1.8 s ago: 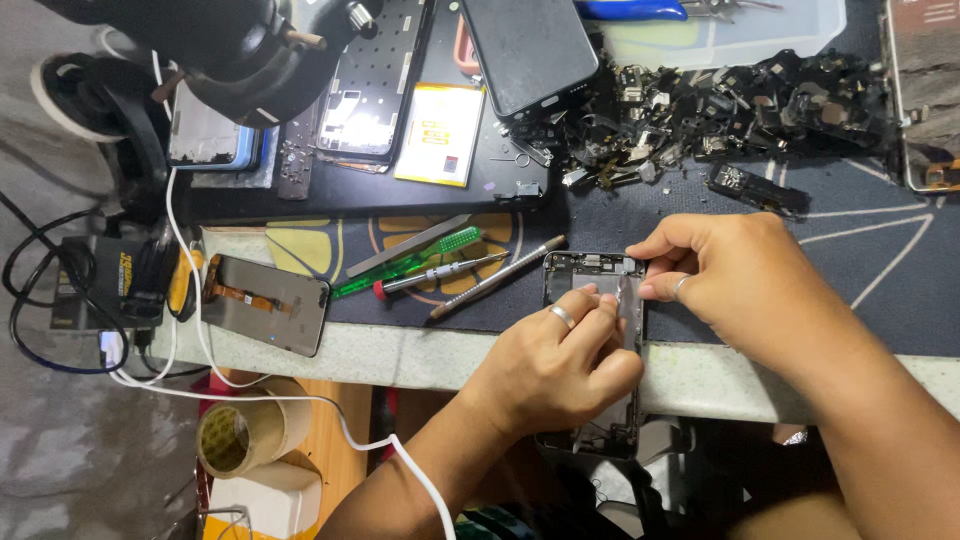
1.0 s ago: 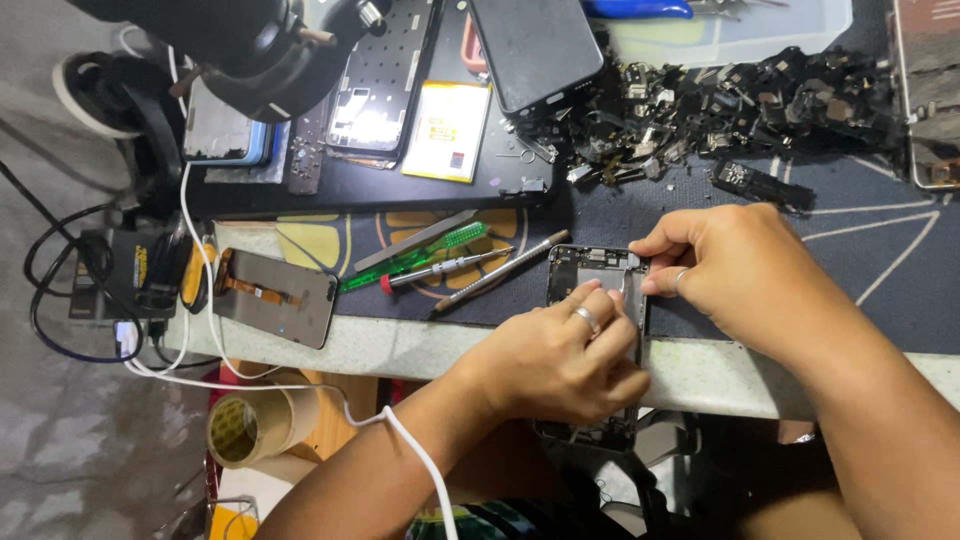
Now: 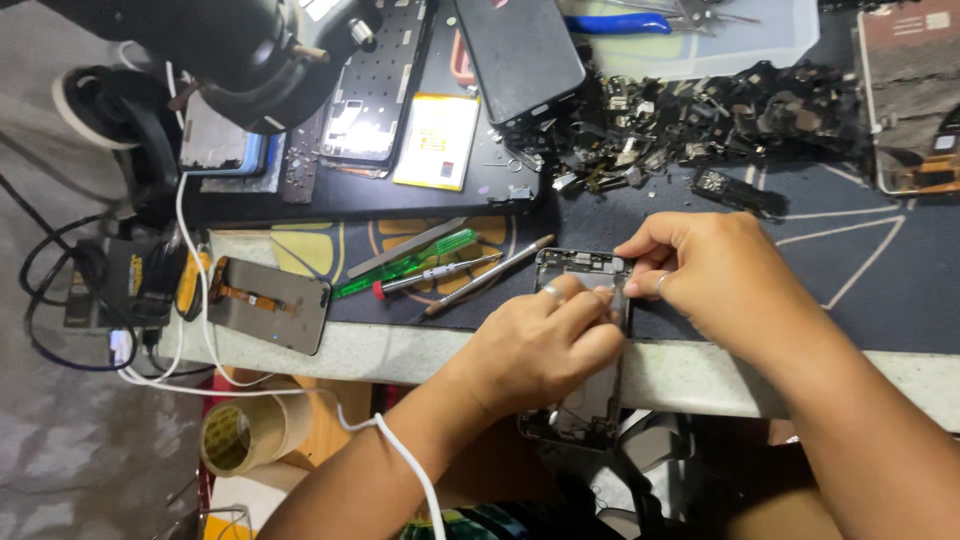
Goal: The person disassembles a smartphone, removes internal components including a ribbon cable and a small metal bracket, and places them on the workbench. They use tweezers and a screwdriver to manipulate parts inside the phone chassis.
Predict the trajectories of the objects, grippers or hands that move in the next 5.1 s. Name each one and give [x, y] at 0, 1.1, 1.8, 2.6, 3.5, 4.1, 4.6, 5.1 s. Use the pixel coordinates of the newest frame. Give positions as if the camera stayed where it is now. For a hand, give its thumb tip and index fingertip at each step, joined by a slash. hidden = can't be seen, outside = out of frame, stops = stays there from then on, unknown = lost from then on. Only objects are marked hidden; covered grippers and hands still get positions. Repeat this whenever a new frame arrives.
silver phone chassis: [579, 349] [655, 361] [666, 374] [666, 373] [668, 366] [668, 363] [651, 351] [654, 358]
metal pry tool: [605, 322] [545, 343] [550, 321] [557, 327] [551, 321] [552, 313] [561, 343] [561, 332]
left hand: [596, 349]/[599, 339] [572, 321]/[563, 308] [585, 303]/[564, 303] [587, 296]/[564, 307] [581, 296]/[567, 304] [583, 279]/[559, 302] [585, 311]/[573, 316] [592, 298]/[570, 309]
right hand: [628, 279]/[623, 251] [697, 368]/[674, 303] [716, 371]/[685, 315] [712, 369]/[679, 316] [713, 366]/[689, 316] [712, 372]/[684, 313] [670, 334]/[671, 291] [616, 276]/[615, 249]

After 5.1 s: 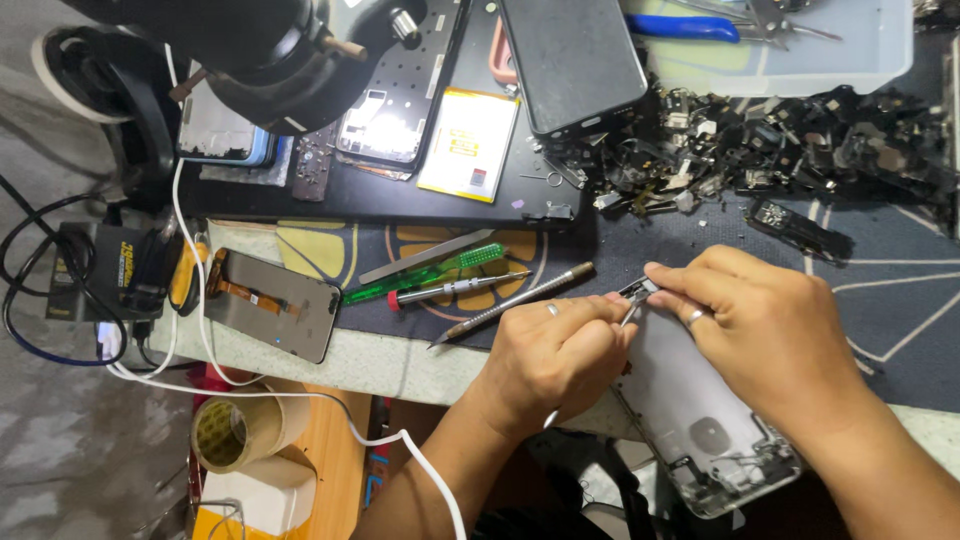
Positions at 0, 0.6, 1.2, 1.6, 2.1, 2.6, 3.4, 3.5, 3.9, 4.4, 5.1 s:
silver phone chassis: [693, 396] [700, 397] [686, 396] [681, 390] [680, 395] [668, 401] stops
metal pry tool: [594, 361] [584, 372] [592, 373] [536, 371] [568, 367] [562, 361] [560, 359] [561, 358] [562, 354] stops
left hand: [630, 326]/[606, 338] [617, 334]/[602, 344] [622, 353]/[602, 351] [589, 330]/[558, 343] [592, 361]/[593, 339] [588, 346]/[588, 335] [591, 343]/[585, 333] [592, 344]/[587, 331] [591, 342]/[589, 328] [591, 342]/[589, 331] [578, 331]/[584, 322]
right hand: [652, 299]/[653, 270] [678, 307]/[651, 275] [674, 307]/[656, 289] [688, 312]/[663, 283] [659, 312]/[660, 292] [660, 308]/[671, 284] [671, 307]/[695, 283] [672, 308]/[699, 285] [671, 312]/[682, 299] [671, 307]/[693, 291] [663, 320]/[664, 301]

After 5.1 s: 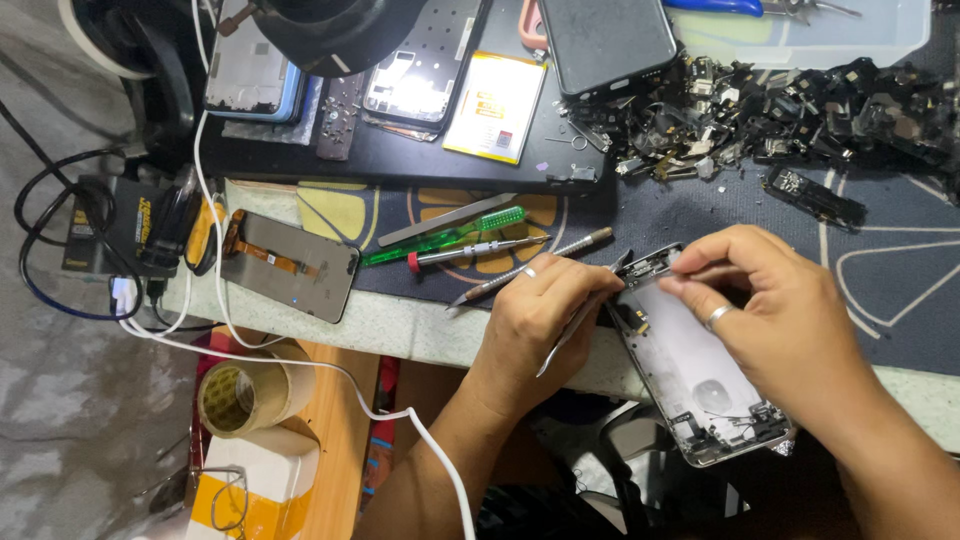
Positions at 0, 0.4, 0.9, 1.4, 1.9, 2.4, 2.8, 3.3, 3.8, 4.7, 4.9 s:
silver phone chassis: [698, 355] [701, 356] [697, 355] [695, 354] [695, 353] [698, 351] [742, 366] stops
metal pry tool: [582, 312] [580, 310] [581, 312] [583, 311] [583, 306] [587, 307] [616, 200] [642, 163] [647, 158] [671, 169] [679, 155]
black ribbon cable: [630, 291] [630, 291] [628, 288] [638, 270] [667, 263] [786, 186] [748, 187] [727, 183] [734, 165] [748, 206] [760, 156]
small metal bracket: [654, 264] hidden hidden hidden [642, 270] [740, 199] [788, 153] [775, 166] [775, 166] [786, 208] [824, 159]
left hand: [602, 295]/[612, 283] [599, 296]/[608, 282] [596, 299]/[608, 282] [607, 312]/[612, 283] [612, 300]/[607, 273] [618, 285]/[618, 267] [715, 199]/[698, 175] [717, 169]/[713, 150] [734, 174]/[719, 141] [764, 209]/[728, 156] [752, 201]/[737, 149]
right hand: [682, 288]/[682, 270] [673, 295]/[642, 263] [678, 301]/[651, 267] [674, 293]/[658, 260] [675, 268]/[681, 254] [758, 215]/[765, 205] [782, 178]/[810, 157] [820, 158]/[831, 120] [808, 169]/[841, 120] [804, 218]/[915, 167] [833, 165]/outside

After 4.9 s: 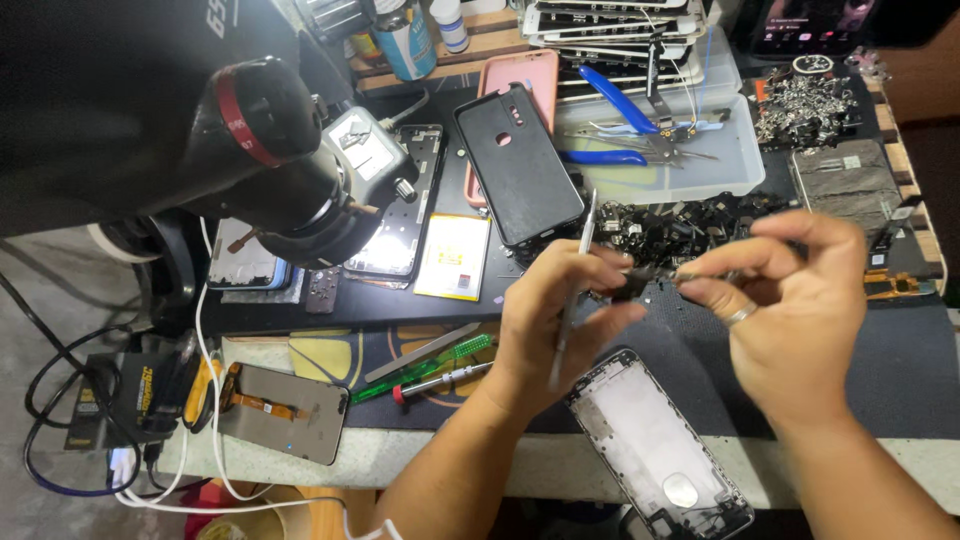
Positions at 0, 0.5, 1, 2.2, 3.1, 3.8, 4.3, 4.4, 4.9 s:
metal pry tool: [574, 289] [562, 286] [544, 281] [560, 286] [524, 281] [590, 315] [586, 322] [585, 324] [596, 365]
black ribbon cable: [634, 282] [639, 267] [624, 258] [636, 290] [580, 264] [648, 308] [644, 321] [644, 326] [652, 356]
small metal bracket: [682, 278] [682, 260] [671, 252] [671, 268] [676, 282] [687, 307] [676, 320] [675, 327] [684, 346]
left hand: [634, 316]/[609, 285] [621, 295]/[601, 272] [587, 255]/[585, 261] [601, 293]/[565, 296] [582, 276]/[539, 278] [649, 319]/[613, 323] [653, 327]/[611, 332] [655, 333]/[608, 330] [667, 366]/[618, 372]
right hand: [691, 280]/[765, 232] [703, 261]/[739, 208] [686, 259]/[737, 223] [691, 274]/[714, 219] [662, 315]/[682, 255] [683, 323]/[687, 279] [680, 330]/[685, 316] [676, 334]/[682, 320] [692, 347]/[695, 326]

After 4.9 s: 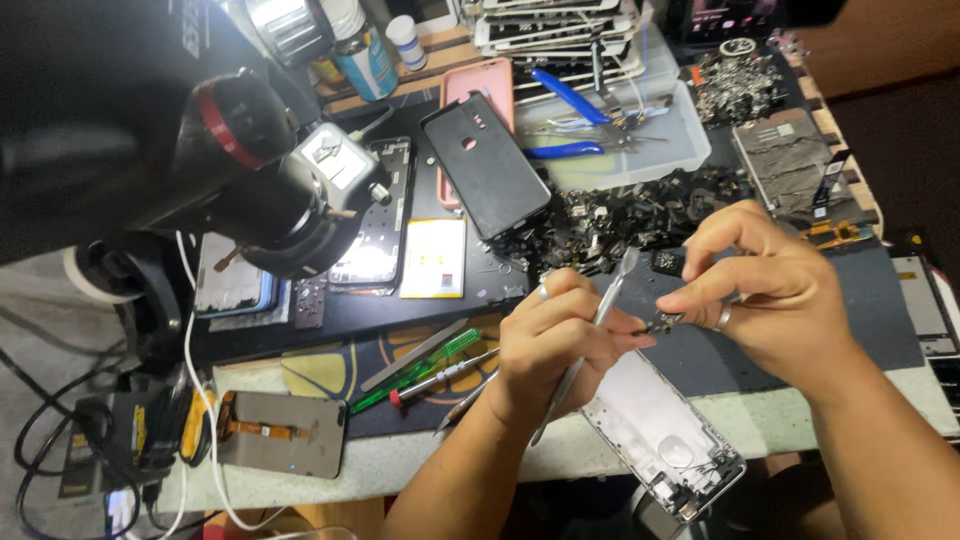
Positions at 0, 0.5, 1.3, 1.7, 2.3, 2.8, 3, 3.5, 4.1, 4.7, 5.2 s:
silver phone chassis: [653, 420] [653, 420] [653, 420] [653, 420] [646, 404] [661, 393] [649, 396] [617, 413] [658, 369] [694, 370] [677, 376]
metal pry tool: [585, 345] [560, 310] [472, 269] [467, 265] [477, 262] [477, 272] [480, 272] [475, 273] [466, 270] [489, 268] [479, 282]
black ribbon cable: [636, 330] [614, 309] hidden hidden hidden hidden hidden hidden hidden hidden hidden
small metal bracket: [665, 320] [658, 302] [588, 198] hidden hidden hidden hidden hidden hidden hidden hidden
left hand: [651, 338]/[607, 348] [633, 314]/[588, 318] [536, 248]/[504, 267] [517, 238]/[492, 239] [500, 233]/[495, 223] [501, 244]/[500, 225] [506, 246]/[505, 227] [497, 240]/[500, 226] [488, 236]/[491, 223] [520, 232]/[515, 219] [521, 254]/[525, 238]
right hand: [671, 321]/[672, 299] [677, 311]/[670, 285] [597, 216]/[610, 197] [753, 177]/[788, 140] [652, 488]/[633, 369] [669, 479]/[666, 367] [657, 473]/[657, 369] [634, 347]/[622, 316] [701, 302]/[699, 280] [730, 440]/[749, 315] [707, 449]/[725, 331]

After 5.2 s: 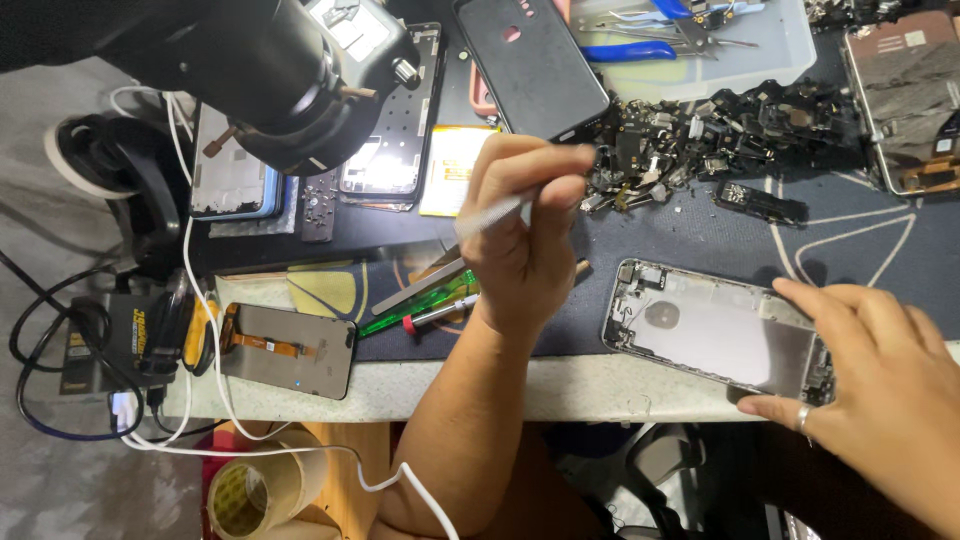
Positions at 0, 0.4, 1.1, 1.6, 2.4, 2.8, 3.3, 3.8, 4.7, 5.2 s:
silver phone chassis: [723, 333] [713, 334] [686, 348] [682, 351] [669, 372] [657, 376] [622, 385] [629, 384] [615, 381] [642, 386]
metal pry tool: [507, 208] [510, 115] [573, 94] [567, 103] [541, 364] [549, 404] [548, 404] [550, 413] [566, 426] [579, 425]
left hand: [563, 174]/[569, 155] [560, 157]/[583, 163] [579, 161]/[590, 172] [568, 173]/[581, 188] [576, 331]/[577, 312] [566, 385]/[569, 365] [567, 381]/[570, 363] [568, 392]/[572, 375] [580, 396]/[578, 384] [594, 401]/[590, 383]
right hand: [747, 413]/[790, 287] [676, 406]/[672, 286] [664, 396]/[653, 289] [663, 401]/[655, 294] [631, 407]/[626, 305] [624, 403]/[632, 306] [634, 352]/[627, 304] [613, 317]/[614, 299] [633, 344]/[664, 320] [680, 370]/[694, 371]

